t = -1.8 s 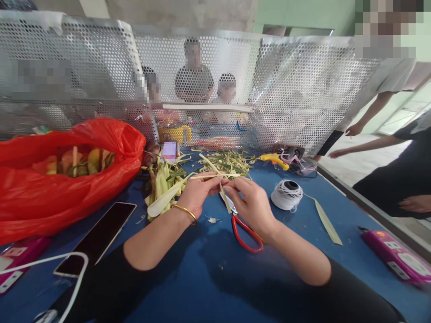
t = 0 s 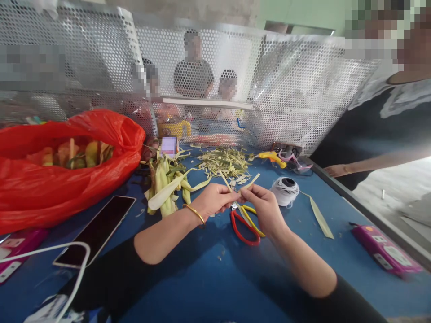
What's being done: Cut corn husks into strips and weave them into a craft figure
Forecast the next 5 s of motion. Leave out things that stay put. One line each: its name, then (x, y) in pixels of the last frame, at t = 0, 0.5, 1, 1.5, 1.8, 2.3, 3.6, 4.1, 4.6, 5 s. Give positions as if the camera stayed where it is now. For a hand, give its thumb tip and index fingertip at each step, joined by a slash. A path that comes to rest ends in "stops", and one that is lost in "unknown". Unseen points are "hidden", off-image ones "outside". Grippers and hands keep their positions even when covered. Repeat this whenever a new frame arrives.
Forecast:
crossed woven corn husk strips: (236, 195) (237, 200) (237, 201) (239, 201) (238, 198) (239, 199) (242, 185) (237, 197) (236, 201) (242, 208)
left hand: (245, 194)/(235, 205) (246, 193)/(244, 207) (243, 209)/(236, 220) (242, 200)/(241, 210) (246, 197)/(239, 207) (246, 200)/(242, 207) (233, 199)/(245, 185) (242, 199)/(243, 199) (242, 198)/(238, 205) (248, 214)/(244, 226)
right hand: (240, 189)/(242, 200) (250, 183)/(248, 193) (235, 196)/(238, 203) (251, 184)/(253, 178) (240, 191)/(240, 197) (243, 187)/(244, 196) (248, 186)/(249, 194) (242, 195)/(245, 204) stops

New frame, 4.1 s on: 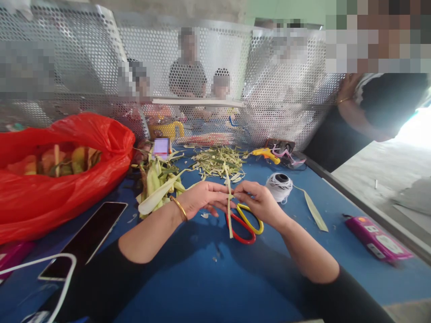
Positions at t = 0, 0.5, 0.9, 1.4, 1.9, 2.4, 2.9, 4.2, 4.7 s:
crossed woven corn husk strips: (230, 196) (229, 200) (236, 207) (229, 194) (227, 189) (227, 191) (229, 194) stops
left hand: (234, 198)/(235, 197) (234, 196)/(231, 204) (241, 213)/(238, 225) (233, 193)/(234, 197) (229, 190)/(231, 188) (236, 196)/(236, 193) (233, 193)/(233, 191) (235, 197)/(238, 194) (240, 199)/(237, 199)
right hand: (234, 193)/(237, 202) (235, 193)/(234, 199) (232, 192)/(237, 199) (233, 194)/(231, 198) (230, 199)/(224, 200) (219, 210)/(220, 213) (233, 193)/(236, 199) (240, 188)/(234, 193) (236, 188)/(237, 198)

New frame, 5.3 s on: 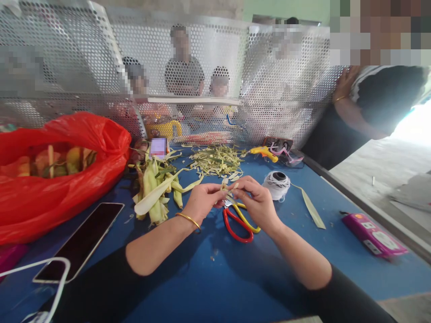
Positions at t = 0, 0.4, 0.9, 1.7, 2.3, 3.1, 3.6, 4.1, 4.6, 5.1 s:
crossed woven corn husk strips: (227, 188) (227, 190) (228, 193) (232, 204) (235, 207) (228, 196) (225, 193) (222, 192) stops
left hand: (233, 192)/(229, 192) (228, 194)/(223, 190) (227, 196)/(225, 194) (232, 207)/(230, 207) (248, 218)/(234, 219) (236, 199)/(226, 207) (236, 196)/(227, 200) (236, 194)/(226, 196) (230, 186)/(224, 187) (232, 190)/(226, 192)
right hand: (232, 191)/(231, 194) (232, 189)/(232, 195) (231, 196)/(234, 204) (229, 193)/(233, 201) (231, 188)/(234, 197) (232, 185)/(235, 193) (230, 196)/(226, 200) (218, 212)/(218, 217) (222, 212)/(220, 209) (230, 192)/(234, 205)

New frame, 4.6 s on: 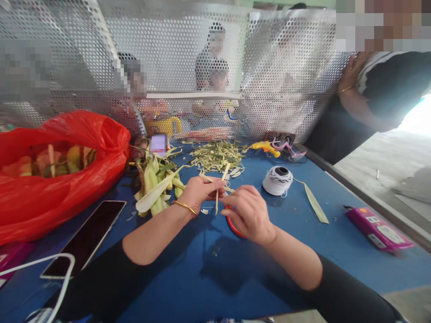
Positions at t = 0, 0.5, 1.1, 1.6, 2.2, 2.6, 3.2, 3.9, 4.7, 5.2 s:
crossed woven corn husk strips: (221, 184) (223, 185) (229, 190) (231, 193) (215, 197) (213, 210) (215, 213) (207, 196) (204, 195) (215, 209)
left hand: (231, 182)/(225, 184) (233, 186)/(227, 188) (238, 188)/(229, 198) (237, 195)/(234, 201) (224, 210)/(221, 222) (220, 213)/(209, 231) (221, 209)/(220, 218) (214, 203)/(211, 194) (208, 198)/(207, 190) (220, 204)/(219, 206)
right hand: (223, 208)/(222, 205) (231, 188)/(236, 201) (232, 183)/(236, 193) (236, 181)/(242, 194) (216, 198)/(216, 204) (212, 195)/(215, 204) (213, 197)/(218, 202) (206, 210)/(210, 219) (211, 198)/(214, 211) (216, 199)/(223, 204)

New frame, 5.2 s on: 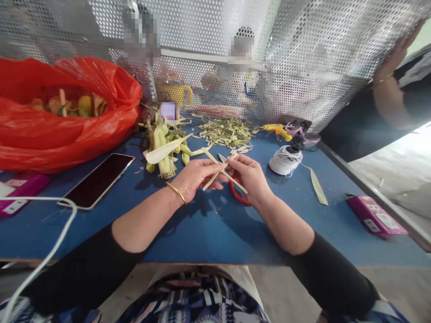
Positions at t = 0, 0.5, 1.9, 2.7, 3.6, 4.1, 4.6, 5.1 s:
crossed woven corn husk strips: (223, 170) (222, 175) (214, 159) (220, 159) (220, 162) (218, 172) (217, 170) (224, 177)
left hand: (229, 165)/(227, 169) (230, 174)/(228, 181) (219, 159)/(218, 162) (217, 150)/(222, 158) (220, 165)/(224, 159) (227, 169)/(226, 176) (226, 168)/(227, 171) (235, 175)/(230, 189)

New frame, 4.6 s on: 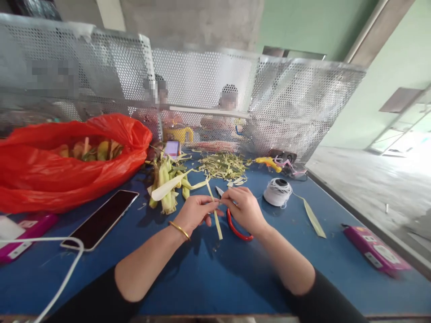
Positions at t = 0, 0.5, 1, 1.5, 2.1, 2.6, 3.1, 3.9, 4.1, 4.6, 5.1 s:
crossed woven corn husk strips: (215, 205) (221, 211) (215, 200) (218, 197) (216, 198) (217, 199) (216, 201) (208, 195) (208, 195) (218, 199) (221, 201)
left hand: (222, 202)/(223, 206) (231, 210)/(227, 223) (216, 194)/(222, 198) (217, 199)/(221, 198) (222, 203)/(222, 198) (226, 207)/(226, 199) (218, 203)/(221, 197) (210, 195)/(211, 190) (211, 195)/(210, 192) (221, 204)/(224, 203) (224, 205)/(226, 205)
right hand: (223, 198)/(222, 205) (220, 200)/(223, 207) (221, 198)/(218, 202) (217, 203)/(214, 209) (211, 212)/(209, 218) (207, 214)/(206, 222) (224, 201)/(224, 207) (222, 202)/(213, 200) (217, 206)/(207, 206) (225, 197)/(225, 206) (223, 197)/(227, 204)

